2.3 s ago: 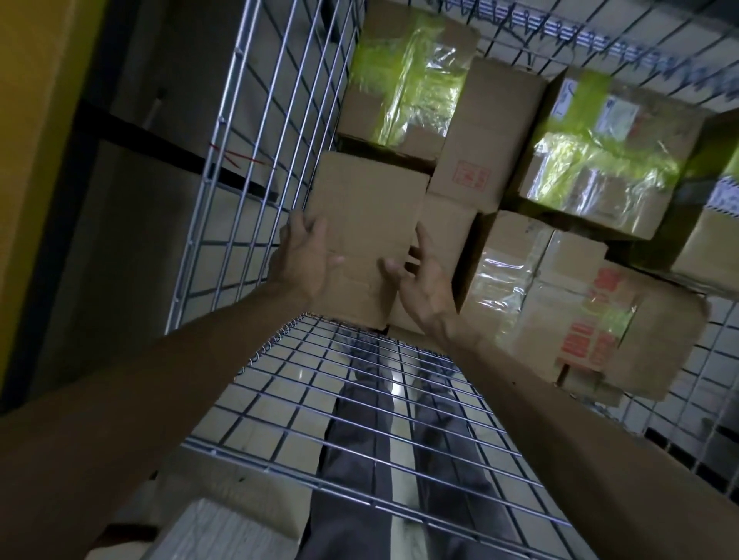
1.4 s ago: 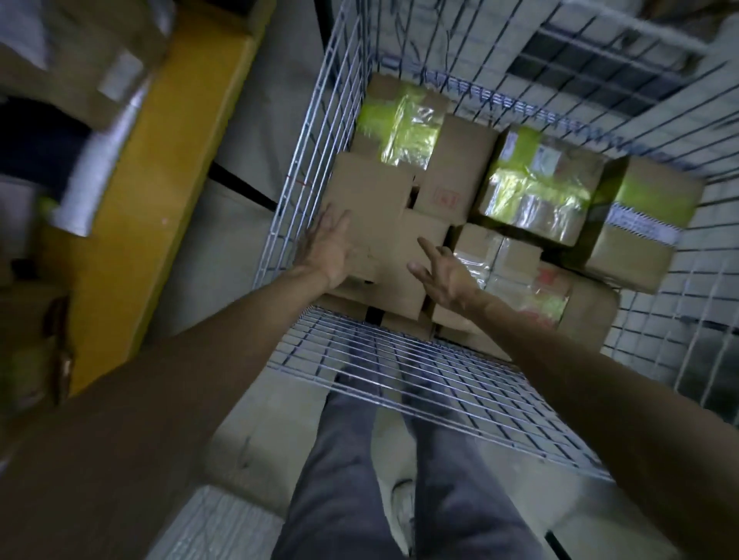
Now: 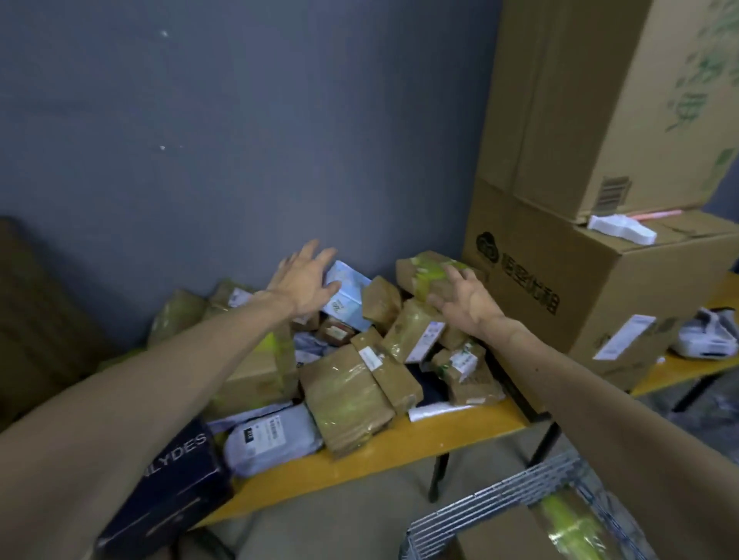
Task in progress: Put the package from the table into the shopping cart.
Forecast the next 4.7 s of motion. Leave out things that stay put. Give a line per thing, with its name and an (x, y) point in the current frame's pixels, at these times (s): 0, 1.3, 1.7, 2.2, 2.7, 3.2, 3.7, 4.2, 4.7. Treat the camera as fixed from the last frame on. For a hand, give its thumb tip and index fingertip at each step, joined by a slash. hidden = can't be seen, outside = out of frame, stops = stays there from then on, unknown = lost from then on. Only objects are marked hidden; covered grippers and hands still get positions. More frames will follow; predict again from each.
small cardboard box with yellow tape band: (261, 350) (261, 350) (264, 362) (266, 359) (266, 343) (264, 278) (299, 257) (402, 303) (575, 442)
left hand: (337, 281)/(331, 247) (203, 352)/(193, 325) (230, 383)/(223, 338) (243, 386)/(226, 332) (243, 374)/(228, 318) (236, 321)/(218, 257) (232, 309)/(230, 237) (317, 376)/(332, 286) outside/(548, 453)
right hand: (430, 295)/(446, 264) (240, 350)/(261, 309) (251, 393)/(265, 329) (246, 390)/(264, 326) (247, 376)/(269, 312) (242, 321)/(264, 255) (238, 312)/(278, 241) (311, 376)/(385, 303) outside/(650, 525)

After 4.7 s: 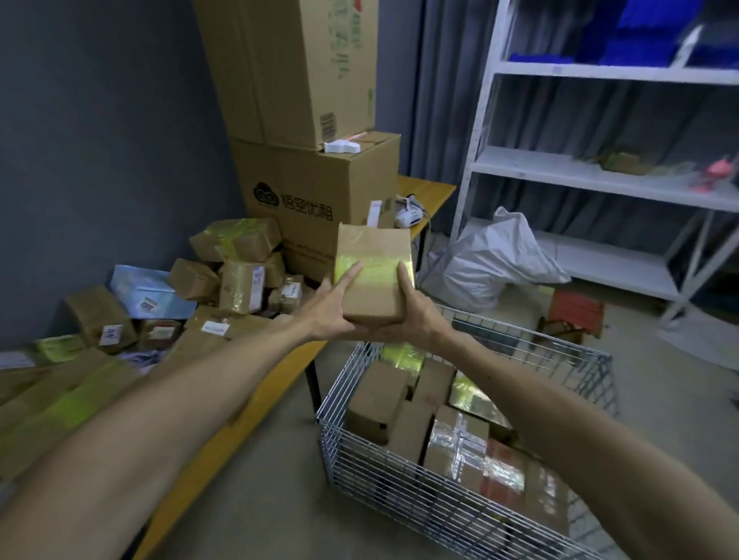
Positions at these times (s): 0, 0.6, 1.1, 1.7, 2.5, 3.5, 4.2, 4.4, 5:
small cardboard box with yellow tape band: (373, 274) (446, 287) (449, 284) (440, 347) (440, 363) (439, 369) stops
left hand: (365, 330)/(360, 260) (435, 332)/(436, 272) (438, 318)/(443, 272) (433, 373)/(435, 340) (432, 384)/(434, 355) (419, 387)/(432, 362) (410, 348)/(417, 342) (414, 340)/(422, 330) (426, 287)/(422, 267)
right hand: (371, 333)/(407, 261) (442, 334)/(473, 278) (441, 316)/(472, 279) (433, 372)/(455, 344) (433, 387)/(454, 362) (436, 395)/(450, 369) (461, 379)/(467, 368) (462, 356)/(471, 340) (464, 304)/(468, 281)

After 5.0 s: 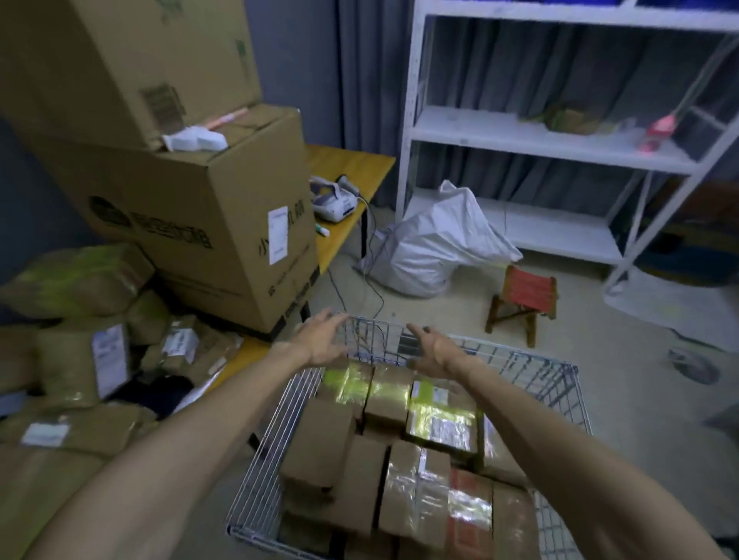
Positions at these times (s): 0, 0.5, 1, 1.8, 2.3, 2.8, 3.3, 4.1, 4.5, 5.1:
left hand: (350, 346)/(346, 312) (194, 359)/(167, 311) outside outside outside outside outside outside outside outside
right hand: (406, 363)/(409, 323) (292, 330)/(290, 286) outside outside outside outside outside outside outside outside

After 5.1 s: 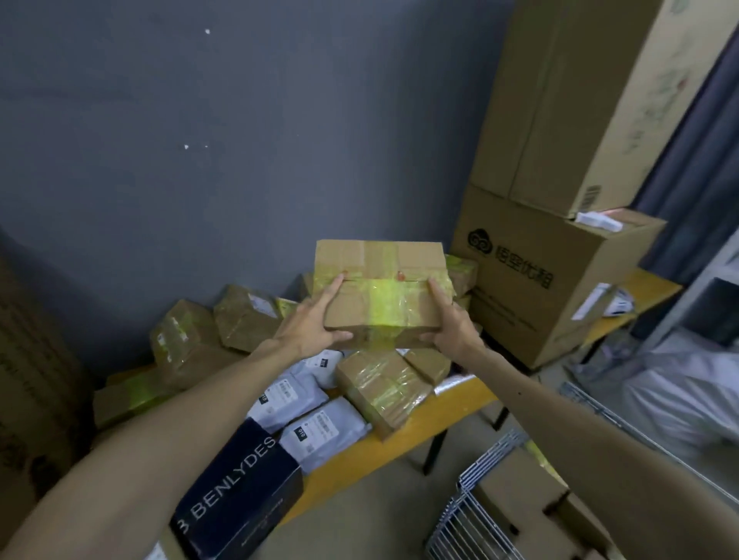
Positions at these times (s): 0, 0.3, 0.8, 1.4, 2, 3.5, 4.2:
wide cardboard box with crossed yellow tape: (382, 293) (473, 309) (715, 400) outside outside (693, 558) outside
left hand: (354, 335)/(342, 271) (441, 349)/(437, 278) (671, 436)/(679, 356) outside outside outside/(667, 522) (668, 541)/(676, 515)
right hand: (425, 336)/(433, 277) (514, 366)/(531, 301) outside outside outside outside outside

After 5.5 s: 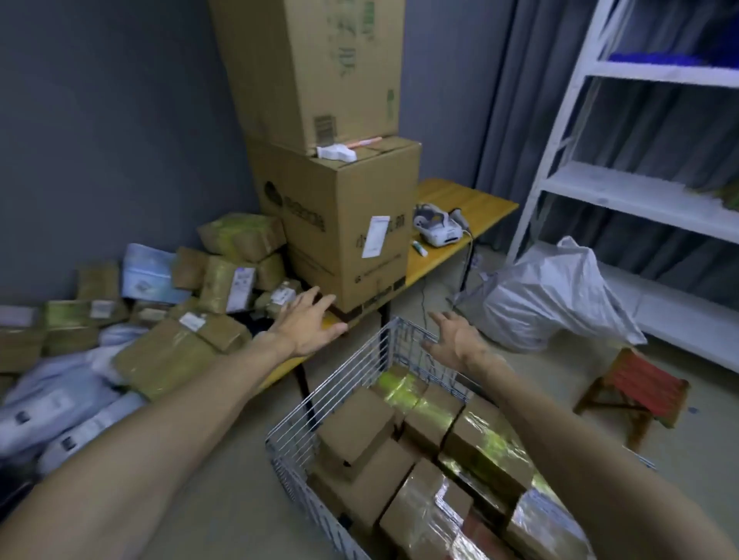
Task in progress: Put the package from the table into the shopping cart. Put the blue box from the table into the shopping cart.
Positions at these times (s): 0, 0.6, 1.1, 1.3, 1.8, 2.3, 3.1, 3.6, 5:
dark blue BENLYDES box: (12, 494) (12, 494) (12, 494) (12, 494) (12, 494) outside (14, 516) outside (109, 276)
left hand: (346, 323)/(331, 294) (55, 315)/(35, 290) outside outside outside outside outside outside outside
right hand: (421, 339)/(432, 311) (192, 286)/(213, 244) outside/(4, 286) outside outside outside outside outside (45, 342)/(53, 258)

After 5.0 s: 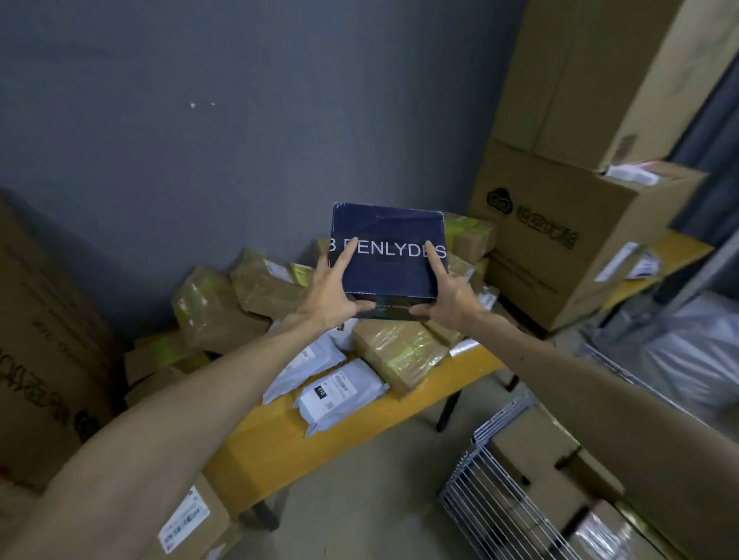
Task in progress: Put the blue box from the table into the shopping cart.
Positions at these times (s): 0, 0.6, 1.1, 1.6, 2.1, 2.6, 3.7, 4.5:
dark blue BENLYDES box: (388, 256) (642, 323) outside outside outside outside outside outside
left hand: (377, 303)/(352, 235) (614, 367)/(613, 287) outside outside outside outside outside outside
right hand: (412, 311)/(432, 241) (653, 396)/(718, 329) outside outside outside outside outside outside

